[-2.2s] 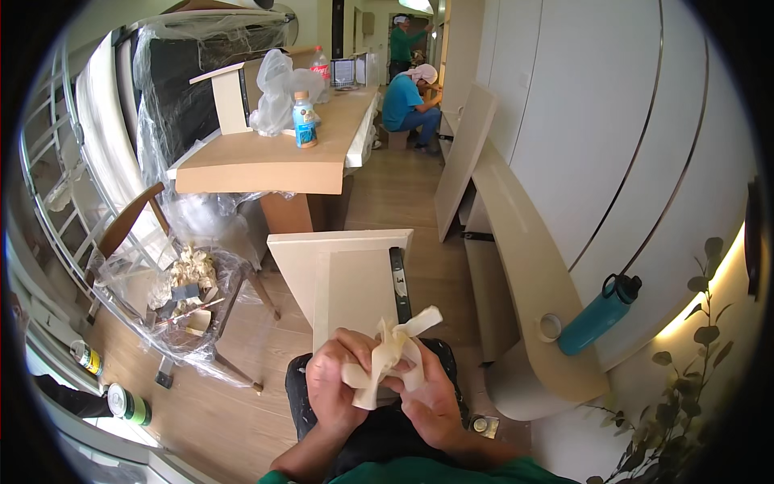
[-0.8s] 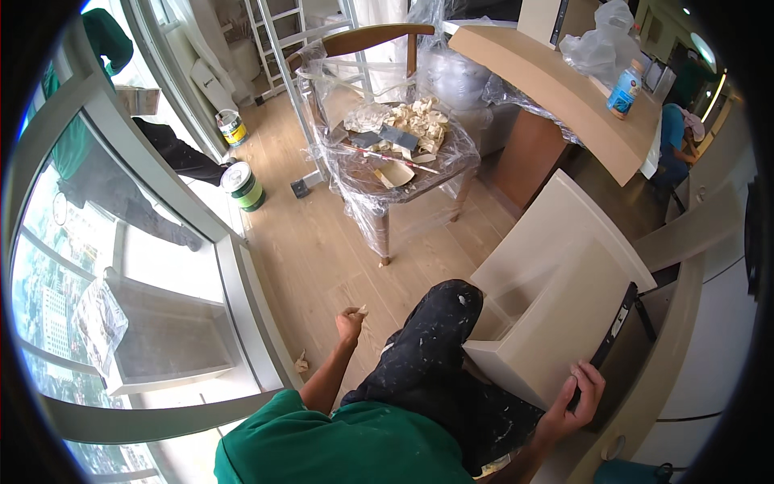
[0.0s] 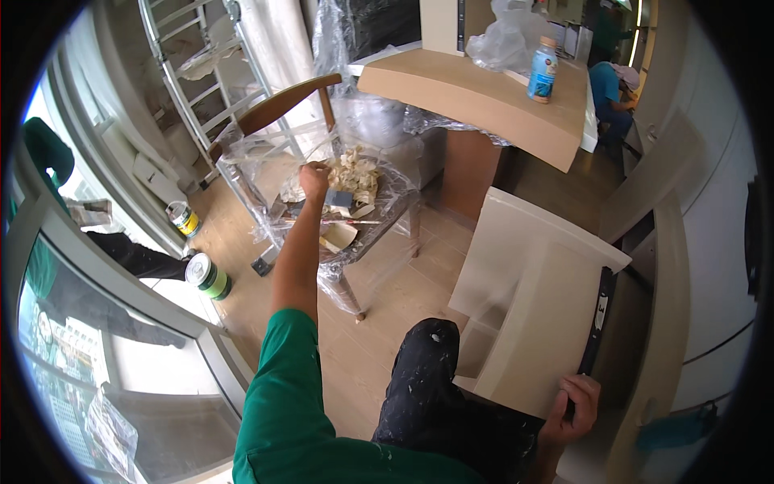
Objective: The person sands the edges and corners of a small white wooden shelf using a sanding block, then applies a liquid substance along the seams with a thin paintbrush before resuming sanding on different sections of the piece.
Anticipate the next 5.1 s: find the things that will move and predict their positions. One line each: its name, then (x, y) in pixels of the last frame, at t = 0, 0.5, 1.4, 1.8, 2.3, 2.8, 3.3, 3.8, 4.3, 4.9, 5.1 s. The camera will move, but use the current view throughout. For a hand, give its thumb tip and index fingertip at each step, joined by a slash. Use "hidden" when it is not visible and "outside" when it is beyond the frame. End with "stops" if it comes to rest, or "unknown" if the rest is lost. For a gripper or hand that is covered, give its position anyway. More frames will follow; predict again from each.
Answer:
dark gray sanding block: (339, 198) (339, 198) (354, 143) (548, 292) (572, 268) (538, 294) (552, 317) (596, 261) (472, 375) (471, 387) (495, 325)
left hand: (328, 168)/(321, 166) (335, 173)/(323, 165) (340, 156)/(339, 155) (517, 295)/(519, 280) (499, 299)/(501, 286) (516, 291)/(520, 297) (524, 335)/(528, 318) (489, 343)/(501, 319) (372, 346)/(377, 339) stops
right hand: (562, 391)/(564, 385) (560, 397)/(561, 390) (559, 397)/(565, 385) (603, 296)/(563, 253) (582, 284)/(566, 257) (551, 289)/(541, 295) (575, 302)/(572, 261) (592, 293)/(601, 236) (530, 335)/(505, 317) (516, 373)/(491, 350) (523, 348)/(497, 333)

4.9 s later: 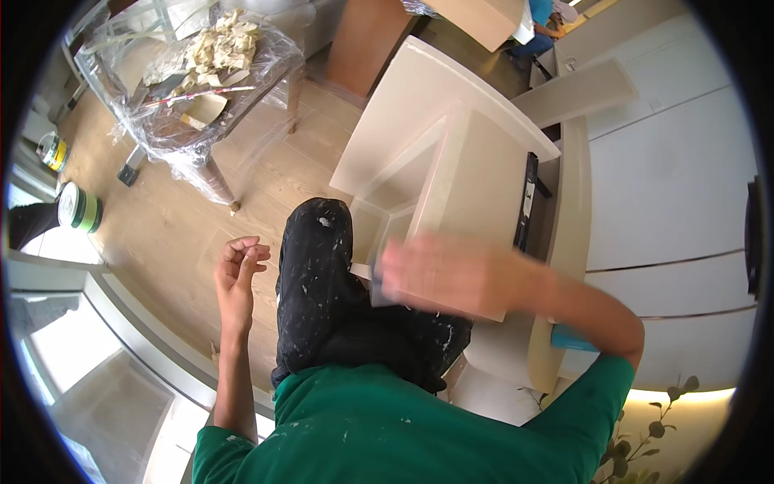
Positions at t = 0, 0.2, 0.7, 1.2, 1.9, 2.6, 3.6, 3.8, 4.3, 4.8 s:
dark gray sanding block: (379, 281) (399, 201) (424, 119) (374, 336) (429, 204) (555, 269) (504, 208) stops
thin red paintbrush: (202, 94) (202, 94) (202, 94) (202, 94) (202, 94) (202, 94) (202, 94) (202, 94) (198, 80) (182, 75)
left hand: (252, 248)/(256, 240) (249, 247)/(254, 239) (242, 254)/(247, 248) (259, 247)/(265, 240) (415, 147)/(423, 123) (346, 398)/(351, 356) (174, 104)/(185, 90) (180, 105)/(184, 98) (174, 101)/(176, 95) (186, 88)/(182, 85)
right hand: (437, 261)/(405, 232) (440, 231)/(409, 211) (454, 168)/(429, 138) (421, 348)/(392, 338) (427, 334)/(398, 309) (559, 295)/(559, 267) (529, 266)/(529, 236) (531, 280)/(530, 255) (541, 282)/(537, 264) (549, 284)/(547, 263)

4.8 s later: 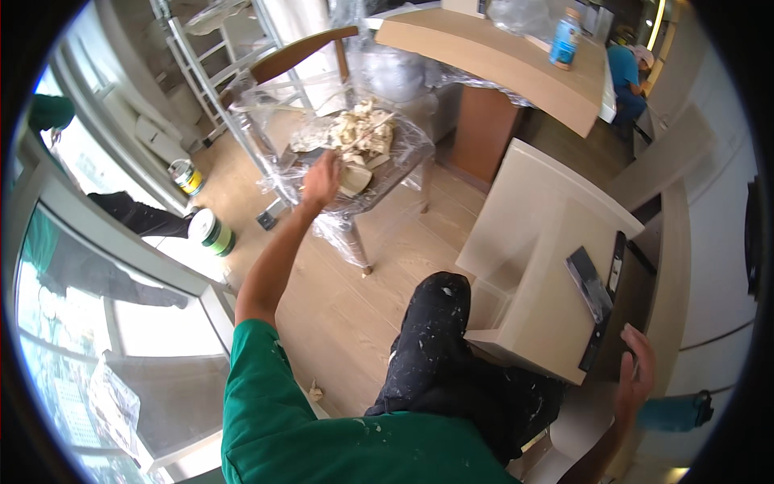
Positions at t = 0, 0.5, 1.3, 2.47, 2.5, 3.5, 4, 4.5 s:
thin red paintbrush: (342, 155) (565, 287) (618, 317) (657, 290) (658, 289) (649, 306) (656, 290) (667, 306)
small square paint container: (354, 179) (354, 179) (358, 179) (545, 280) (545, 283) (545, 296) (537, 296) (529, 301)
left hand: (338, 162)/(334, 158) (557, 306)/(551, 322) (374, 194)/(331, 167) (528, 319)/(545, 218) (531, 321)/(549, 220) (527, 335)/(550, 230) (516, 339)/(544, 227) (504, 344)/(539, 231)
right hand: (629, 356)/(631, 337) (582, 264)/(588, 229) (621, 334)/(607, 319) (632, 293)/(631, 277) (633, 292)/(632, 275) (613, 315)/(614, 307) (647, 298)/(647, 286) (653, 320)/(656, 307)

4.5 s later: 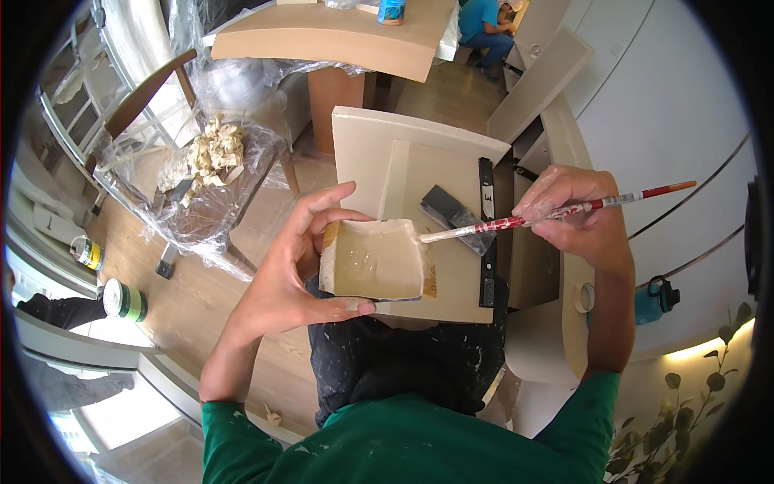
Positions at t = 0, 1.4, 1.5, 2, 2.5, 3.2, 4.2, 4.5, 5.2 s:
thin red paintbrush: (559, 212) (475, 231) (481, 236) (480, 249) (477, 264) (472, 284) (475, 262) (474, 244) (477, 243)
small square paint container: (376, 259) (280, 121) (278, 123) (280, 129) (270, 138) hidden hidden hidden (271, 133)
left hand: (367, 311)/(353, 185) (299, 130)/(252, 105) (296, 131)/(248, 106) (299, 131)/(251, 102) (295, 129)/(245, 106) (293, 129)/(246, 105) (290, 130)/(243, 107) stops
right hand: (537, 231)/(533, 217) (474, 234)/(462, 223) (475, 241)/(466, 232) (470, 262)/(459, 249) (468, 271)/(453, 260) (464, 296)/(448, 285) (460, 277)/(449, 262) (458, 254)/(449, 243) (450, 252)/(438, 244)

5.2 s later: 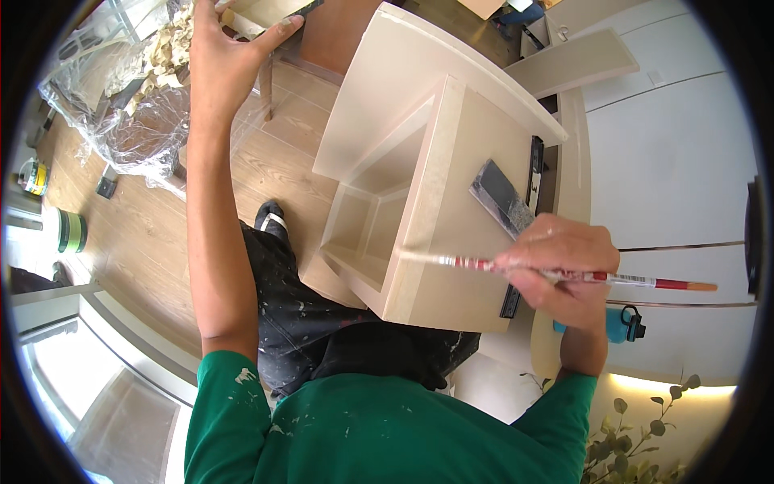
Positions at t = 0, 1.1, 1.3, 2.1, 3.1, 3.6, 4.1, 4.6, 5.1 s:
thin red paintbrush: (556, 273) (566, 266) (628, 204) (629, 177) (610, 167) (570, 158) (571, 154) (571, 205) (579, 139)
small square paint container: (269, 15) (279, 7) (319, 9) (451, 141) (337, 5) (313, 0) stops
left hand: (290, 20)/outside (301, 25)/outside (325, 41)/outside (414, 218)/(448, 18) (348, 49)/outside (332, 35)/outside stops
right hand: (514, 267)/(506, 256) (522, 266)/(511, 255) (621, 193)/(609, 177) (575, 170)/(561, 153) (581, 162)/(579, 141) (525, 155)/(521, 136) (523, 149)/(521, 132) (519, 206)/(515, 192) (527, 126)/(523, 111)

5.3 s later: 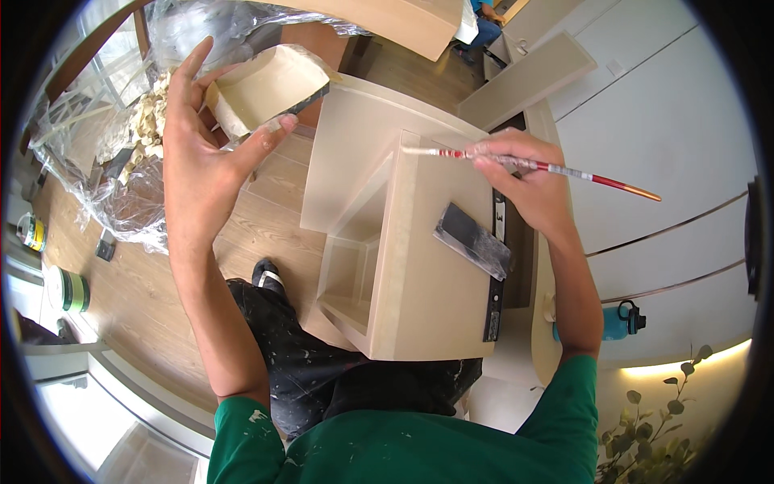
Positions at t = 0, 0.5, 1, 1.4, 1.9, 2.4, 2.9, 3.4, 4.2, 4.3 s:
thin red paintbrush: (532, 165) (532, 162) (529, 263) (531, 235) (573, 167) (574, 166) (582, 169) (536, 183) (529, 174) (529, 173)
small square paint container: (269, 90) (268, 89) (266, 91) (274, 92) (392, 169) (386, 167) (362, 150) (273, 99) stops
left hand: (285, 119)/(220, 42) (287, 116)/(217, 43) (283, 117)/(220, 41) (294, 122)/(230, 38) (388, 225)/(364, 62) (378, 227)/(354, 62) (354, 208)/(319, 58) (279, 135)/(225, 51) stops
right hand: (478, 165)/(473, 151) (476, 165)/(472, 153) (481, 278)/(470, 270) (491, 245)/(481, 234) (518, 170)/(508, 148) (538, 176)/(534, 158) (545, 175)/(543, 157) (482, 174)/(478, 156) (470, 162)/(468, 148) (470, 162)/(467, 149)

